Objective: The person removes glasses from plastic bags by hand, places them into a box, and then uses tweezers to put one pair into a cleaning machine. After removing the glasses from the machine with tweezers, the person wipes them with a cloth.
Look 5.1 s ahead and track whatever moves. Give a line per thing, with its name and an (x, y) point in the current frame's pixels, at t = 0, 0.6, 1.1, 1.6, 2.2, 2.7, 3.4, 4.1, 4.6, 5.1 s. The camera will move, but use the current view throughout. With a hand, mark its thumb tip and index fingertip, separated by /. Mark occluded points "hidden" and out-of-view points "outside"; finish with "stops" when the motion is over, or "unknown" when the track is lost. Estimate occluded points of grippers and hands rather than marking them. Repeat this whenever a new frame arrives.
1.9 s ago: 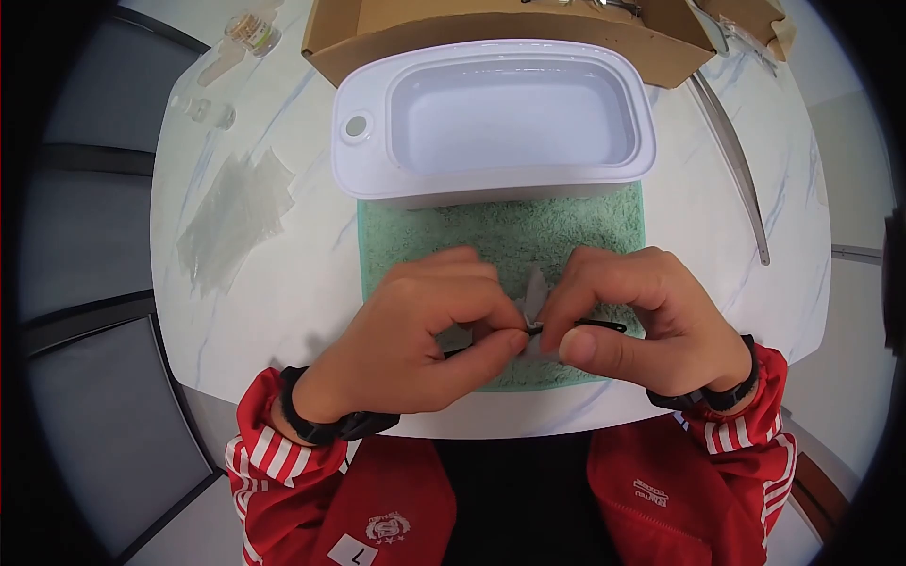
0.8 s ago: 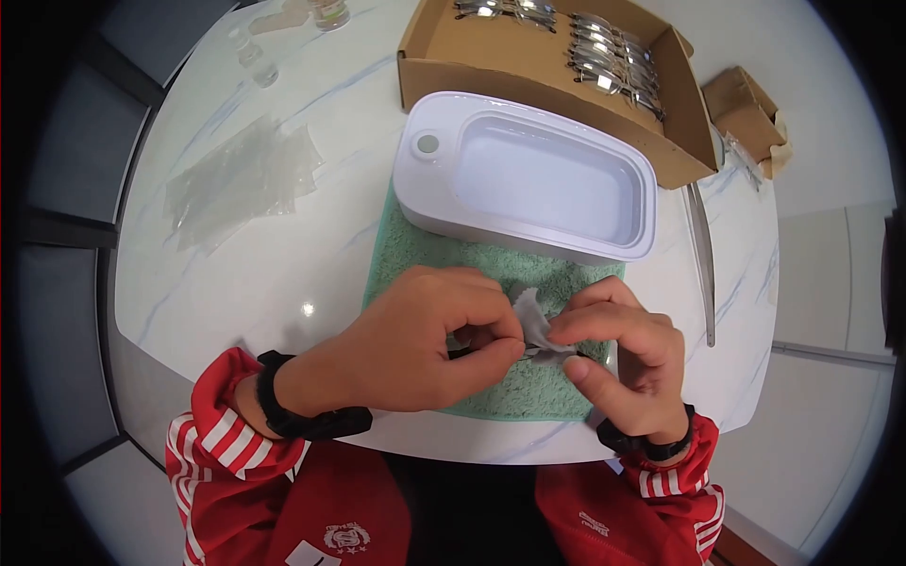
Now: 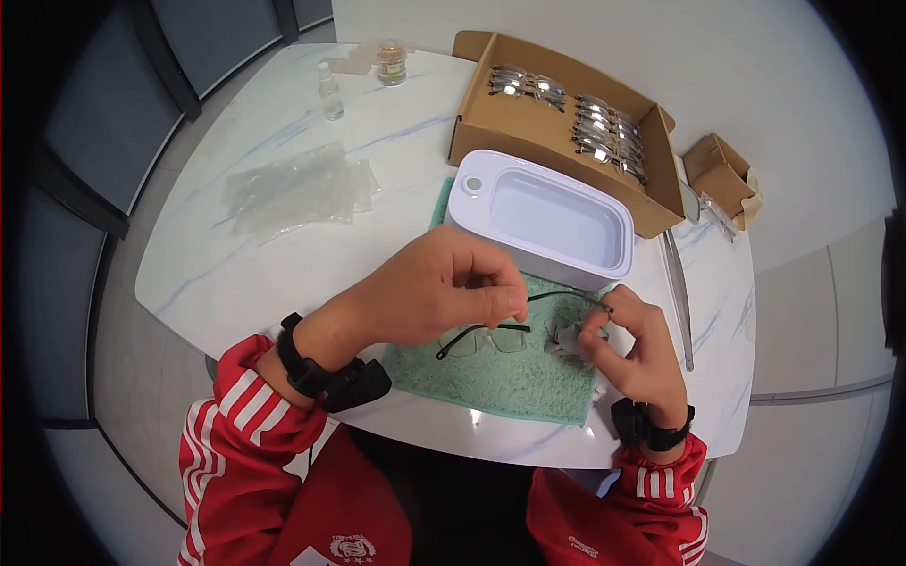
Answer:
eyeglasses with black temples: (490, 331) (486, 351) (484, 337) (483, 347) (482, 360) (518, 338) (511, 320) (518, 339) (515, 338) (510, 334)
small gray cleaning cloth: (569, 340) (574, 342) (574, 342) (574, 342) (567, 348) (593, 332) (558, 301) (567, 321) stops
left hand: (523, 304)/(516, 317) (564, 326)/(554, 341) (545, 281)/(540, 260) (494, 359)/(472, 370) (442, 327)/(426, 324) (514, 305)/(504, 304) (512, 296)/(506, 295) (523, 309)/(517, 307) (516, 298)/(505, 306) (514, 294)/(498, 304)
right hand: (593, 342)/(595, 336) (614, 337)/(611, 306) (589, 333)/(572, 342) (495, 401)/(481, 404) (584, 340)/(585, 332) (606, 326)/(606, 316) (566, 329)/(566, 318) (559, 333)/(562, 321) (573, 323)/(576, 316) (573, 322)/(578, 313)

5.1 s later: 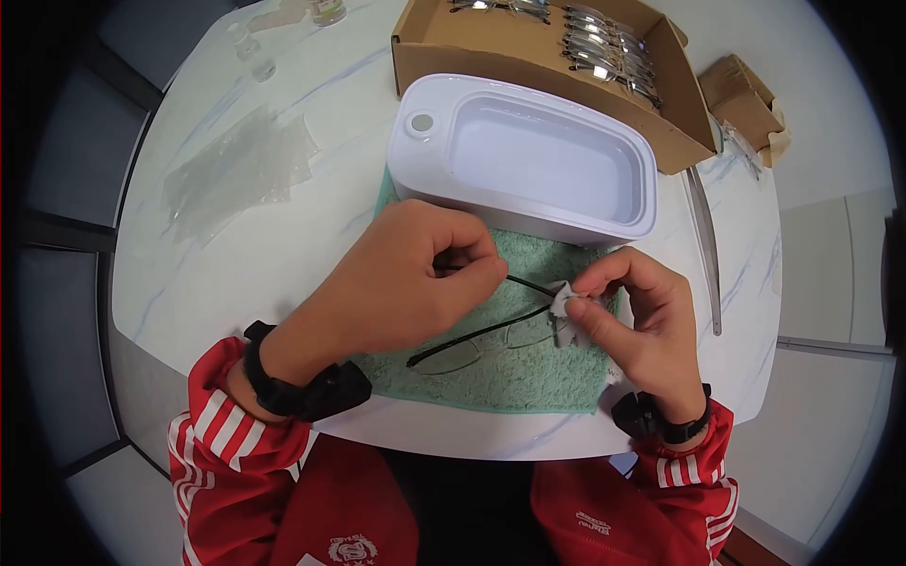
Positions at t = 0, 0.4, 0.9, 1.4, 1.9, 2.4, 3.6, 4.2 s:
eyeglasses with black temples: (491, 330) (515, 359) (520, 357) (531, 361) (553, 352) (541, 333) (517, 333) (451, 328)
small gray cleaning cloth: (571, 314) (568, 318) (568, 316) (563, 332) (599, 309) (584, 321) (563, 307) (548, 306)
left hand: (493, 275)/(472, 289) (518, 310)/(499, 318) (513, 303)/(495, 314) (515, 322)/(506, 321) (506, 303)/(494, 313) (489, 303)/(478, 306) (426, 295)/(414, 305) (324, 267)/(329, 252)
right hand: (577, 305)/(585, 293) (559, 324)/(572, 311) (575, 312)/(576, 301) (577, 334)/(576, 312) (627, 286)/(628, 274) (606, 304)/(597, 289) (580, 289)/(577, 290) (549, 326)/(548, 299)

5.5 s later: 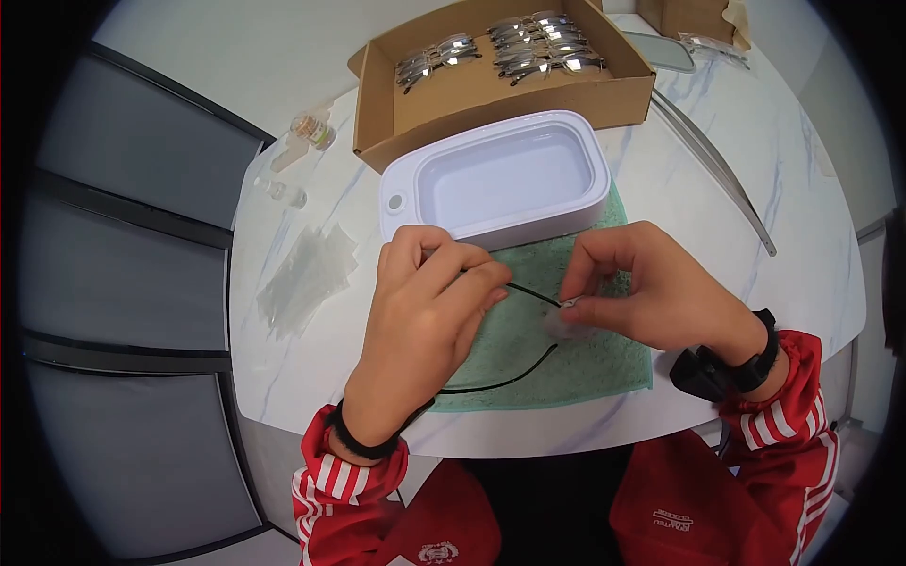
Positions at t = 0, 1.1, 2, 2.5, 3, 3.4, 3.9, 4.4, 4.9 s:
eyeglasses with black temples: (464, 361) (493, 412) (484, 408) (490, 414) (445, 397) (475, 362) (466, 345) (500, 366) (459, 350)
small gray cleaning cloth: (569, 321) (558, 315) (562, 302) (556, 317) (583, 291) (563, 279) (567, 282) (576, 289) (573, 292)
left hand: (494, 295)/(500, 273) (506, 332)/(509, 322) (487, 324)/(490, 321) (498, 326)/(502, 329) (456, 300)/(464, 306) (448, 284)/(450, 278) (405, 335)/(399, 301) (428, 359)/(436, 335) (415, 367)/(400, 356)
right hand: (575, 314)/(579, 301) (565, 310)/(565, 305) (594, 299)/(596, 302) (565, 306)/(559, 312) (597, 249)/(602, 265) (591, 256)/(575, 255) stops

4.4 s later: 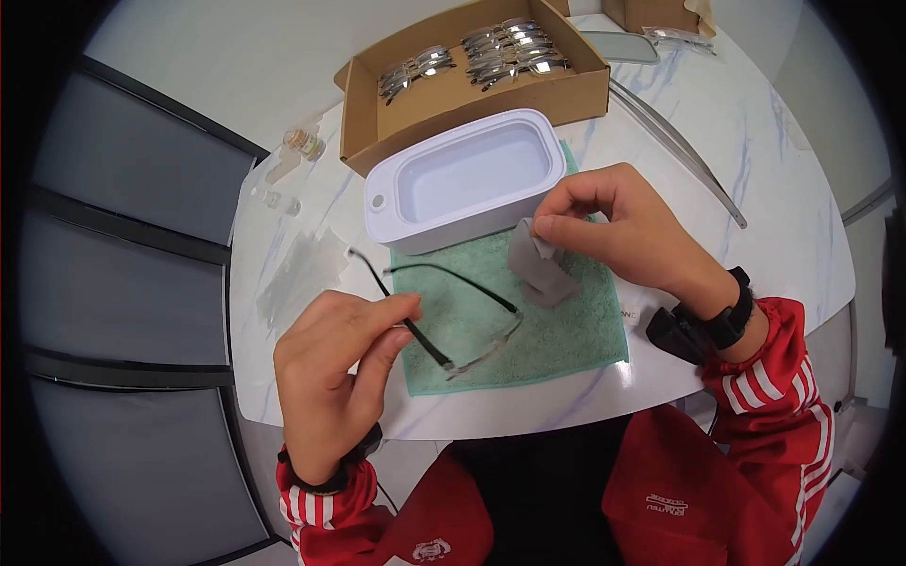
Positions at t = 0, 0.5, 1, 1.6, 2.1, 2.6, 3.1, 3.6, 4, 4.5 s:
eyeglasses with black temples: (470, 334) (431, 318) (500, 286) (442, 300) (434, 323) (448, 328) (455, 305) (456, 304) (476, 288) (472, 293)
small gray cleaning cloth: (541, 265) (538, 268) (537, 261) (531, 260) (532, 260) (532, 261) (528, 257) (507, 264) (507, 265) (503, 278)
left hand: (406, 331)/(411, 307) (394, 335)/(379, 326) (474, 308)/(484, 275) (408, 309)/(426, 291) (446, 374)/(491, 287) (440, 429)/(509, 295) (462, 331)/(500, 291) (470, 316)/(475, 302) (471, 297)/(482, 298) (468, 299)/(479, 302)
right hand: (546, 229)/(542, 234) (546, 230)/(544, 234) (547, 222)/(546, 229) (543, 225)/(543, 233) (543, 225)/(544, 232) (541, 224)/(540, 233) (543, 230)/(542, 234) (530, 273)/(521, 259) (531, 289)/(522, 278) (524, 294)/(519, 284)

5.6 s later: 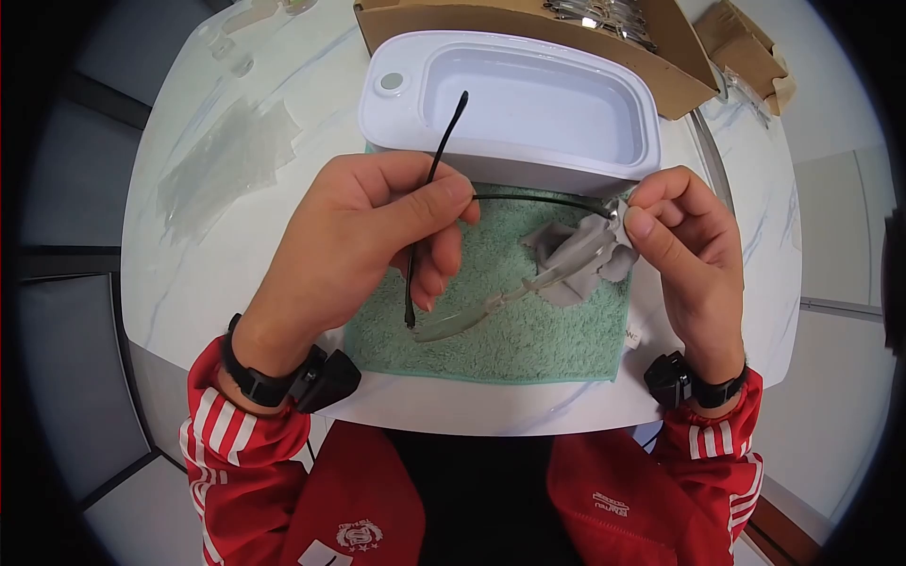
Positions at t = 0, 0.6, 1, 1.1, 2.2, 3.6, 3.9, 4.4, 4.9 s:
eyeglasses with black temples: (495, 286) (556, 293) (540, 292) (544, 289) (549, 318) (534, 309) (530, 327) (532, 310) (527, 319)
small gray cleaning cloth: (583, 255) (599, 261) (603, 263) (604, 261) (597, 256) (578, 265) (559, 292) (572, 278) (570, 279)
left hand: (462, 176)/(465, 216) (507, 264)/(503, 292) (524, 273)/(515, 271) (522, 272)/(516, 271) (530, 304)/(522, 314) (528, 287)/(523, 293) (509, 304)/(526, 302) (511, 279)/(509, 287) (510, 289)/(513, 296)
right hand: (637, 222)/(638, 204) (636, 244)/(640, 212) (615, 259)/(619, 237) (613, 260)/(618, 236) (604, 273)/(620, 248) (614, 254)/(610, 245) (623, 276)/(632, 262) (627, 279)/(632, 243) (622, 264)/(624, 236)

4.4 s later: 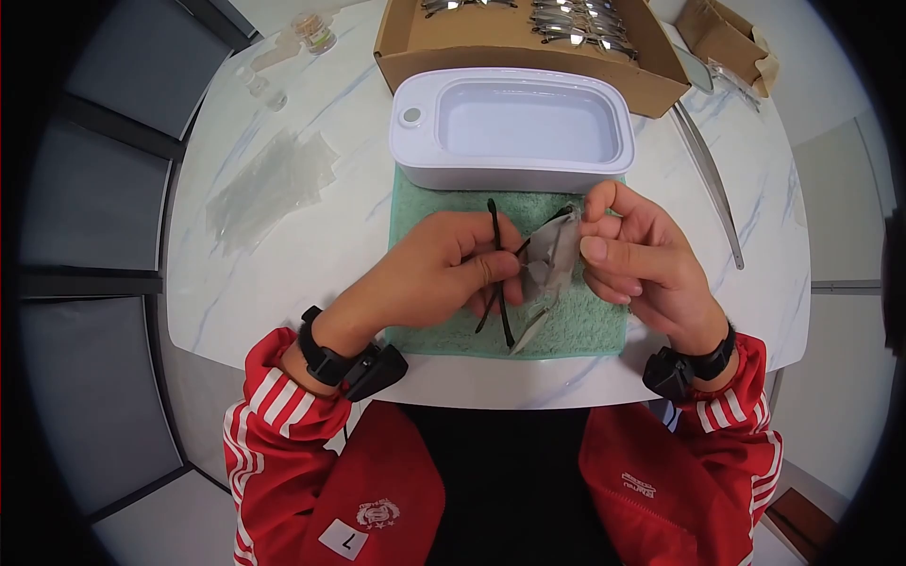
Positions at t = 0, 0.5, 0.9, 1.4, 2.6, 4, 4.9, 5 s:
eyeglasses with black temples: (532, 286) (529, 293) (525, 309) (523, 279) (546, 268) (527, 273) (526, 295) (525, 294)
small gray cleaning cloth: (553, 252) (554, 254) (543, 273) (559, 244) (565, 251) (563, 253) (555, 255) (551, 257)
left hand: (513, 261)/(513, 269) (513, 269)/(516, 276) (509, 281)/(522, 285) (512, 252)/(516, 261) (526, 249)/(536, 247) (525, 260)/(535, 252) (531, 277)/(531, 277) (530, 278)/(531, 276)
right hand: (597, 248)/(599, 221) (593, 237)/(594, 216) (601, 252)/(612, 244) (588, 249)/(608, 226) (584, 245)/(602, 222) (576, 246)/(572, 223) (554, 251)/(592, 239) (552, 253)/(592, 240)

